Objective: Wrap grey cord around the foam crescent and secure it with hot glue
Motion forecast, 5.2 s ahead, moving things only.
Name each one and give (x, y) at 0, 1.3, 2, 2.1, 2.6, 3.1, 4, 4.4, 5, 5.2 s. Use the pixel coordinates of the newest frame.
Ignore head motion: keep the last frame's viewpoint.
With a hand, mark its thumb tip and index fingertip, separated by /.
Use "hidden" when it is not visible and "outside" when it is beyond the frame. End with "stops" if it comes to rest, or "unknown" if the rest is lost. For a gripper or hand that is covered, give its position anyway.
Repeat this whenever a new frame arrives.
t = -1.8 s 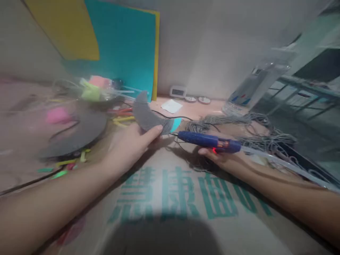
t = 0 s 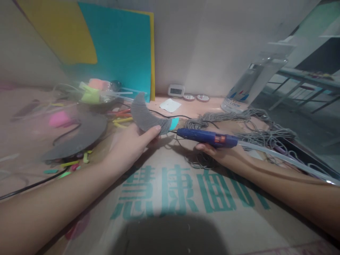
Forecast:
blue hot glue gun: (208, 138) hidden (212, 131) (213, 131) (212, 131) (217, 131) (215, 131) (216, 129) (238, 95) (223, 76)

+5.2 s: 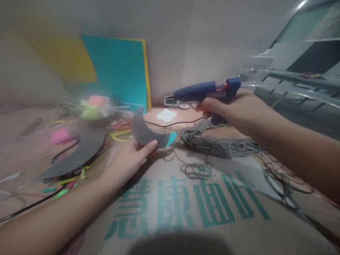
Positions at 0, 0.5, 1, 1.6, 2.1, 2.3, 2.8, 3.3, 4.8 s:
cord-wrapped teal foam crescent: (144, 133) (144, 134) (139, 132) (138, 136) (143, 139) (143, 138) (147, 137) (149, 138) (158, 133)
blue hot glue gun: (206, 93) (177, 103) (177, 110) stops
loose length of grey cord: (197, 170) (197, 170) (197, 170) (184, 157) (184, 148) (184, 146) (184, 146) (184, 151) (182, 155)
left hand: (158, 142)/(152, 150) (159, 142)/(154, 149) (156, 138)/(151, 151) (156, 142)/(151, 154) (159, 147)/(154, 156) (160, 148)/(153, 157) (159, 146)/(153, 155) (159, 150)/(156, 155) (161, 153)/(162, 144)
right hand: (198, 103)/(200, 110) (178, 110)/(180, 108) (186, 110)/(191, 115) (169, 147)/(168, 152) (177, 135)/(177, 138) (179, 133)/(178, 136) (177, 135)/(175, 138) (174, 141)/(171, 143) (170, 145)/(174, 149)

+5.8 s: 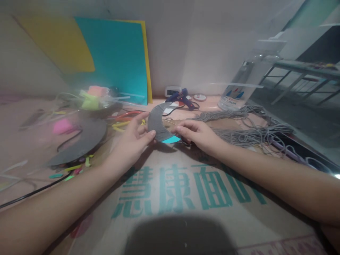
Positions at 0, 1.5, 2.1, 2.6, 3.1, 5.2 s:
cord-wrapped teal foam crescent: (156, 123) (163, 122) (164, 122) (160, 119) (160, 119) (152, 113)
loose length of grey cord: (186, 142) (183, 145) (184, 146) (184, 145) (182, 143) (178, 141)
left hand: (158, 130)/(150, 114) (162, 134)/(163, 130) (164, 139)/(163, 141) (158, 131)/(158, 137) (158, 131)/(156, 137) (153, 125)/(150, 134)
right hand: (175, 127)/(172, 133) (173, 133)/(176, 137) (172, 133)/(177, 137) (174, 131)/(176, 138) (173, 137)/(174, 141) (198, 172)/(201, 166)

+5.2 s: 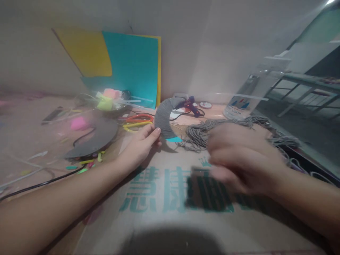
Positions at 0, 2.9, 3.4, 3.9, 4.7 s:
cord-wrapped teal foam crescent: (162, 119) hidden (85, 71) (108, 69) (125, 94)
loose length of grey cord: (186, 145) (185, 132) (174, 141) (194, 161) (176, 148)
right hand: (204, 175)/(206, 170) (222, 129)/(214, 117) (260, 125)/(262, 131) (265, 84)/(242, 85) (170, 169)/(162, 142)

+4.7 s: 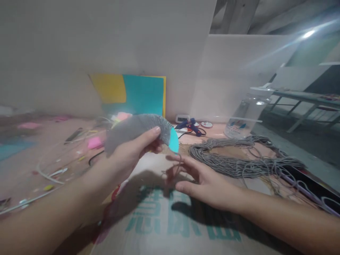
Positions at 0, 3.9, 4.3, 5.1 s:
cord-wrapped teal foam crescent: (141, 125) hidden hidden (158, 147)
blue hot glue gun: (190, 126) (200, 166) stops
loose length of grey cord: (178, 167) (202, 189) stops
right hand: (174, 187)/(167, 162) (194, 170)/(202, 170) (194, 170)/(203, 172) (194, 169)/(207, 171)

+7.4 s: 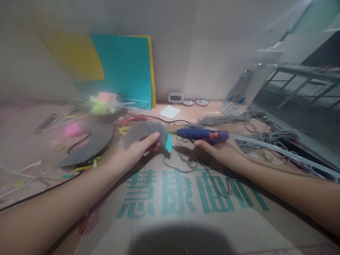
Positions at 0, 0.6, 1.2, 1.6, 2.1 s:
cord-wrapped teal foam crescent: (148, 129) (151, 127) (148, 127) (161, 135) (161, 136)
blue hot glue gun: (203, 135) (208, 135) (207, 134) (202, 135) (200, 145)
loose length of grey cord: (198, 166) (198, 166) (198, 166) (198, 166) (203, 176)
left hand: (159, 134)/(157, 140) (159, 136)/(155, 142) (158, 131)/(154, 149) (168, 146)/(162, 158) (170, 144)/(164, 160)
right hand: (193, 140)/(199, 140) (197, 140)/(197, 140) (197, 138)/(197, 137) (189, 144)/(190, 141) (185, 152)/(189, 146)

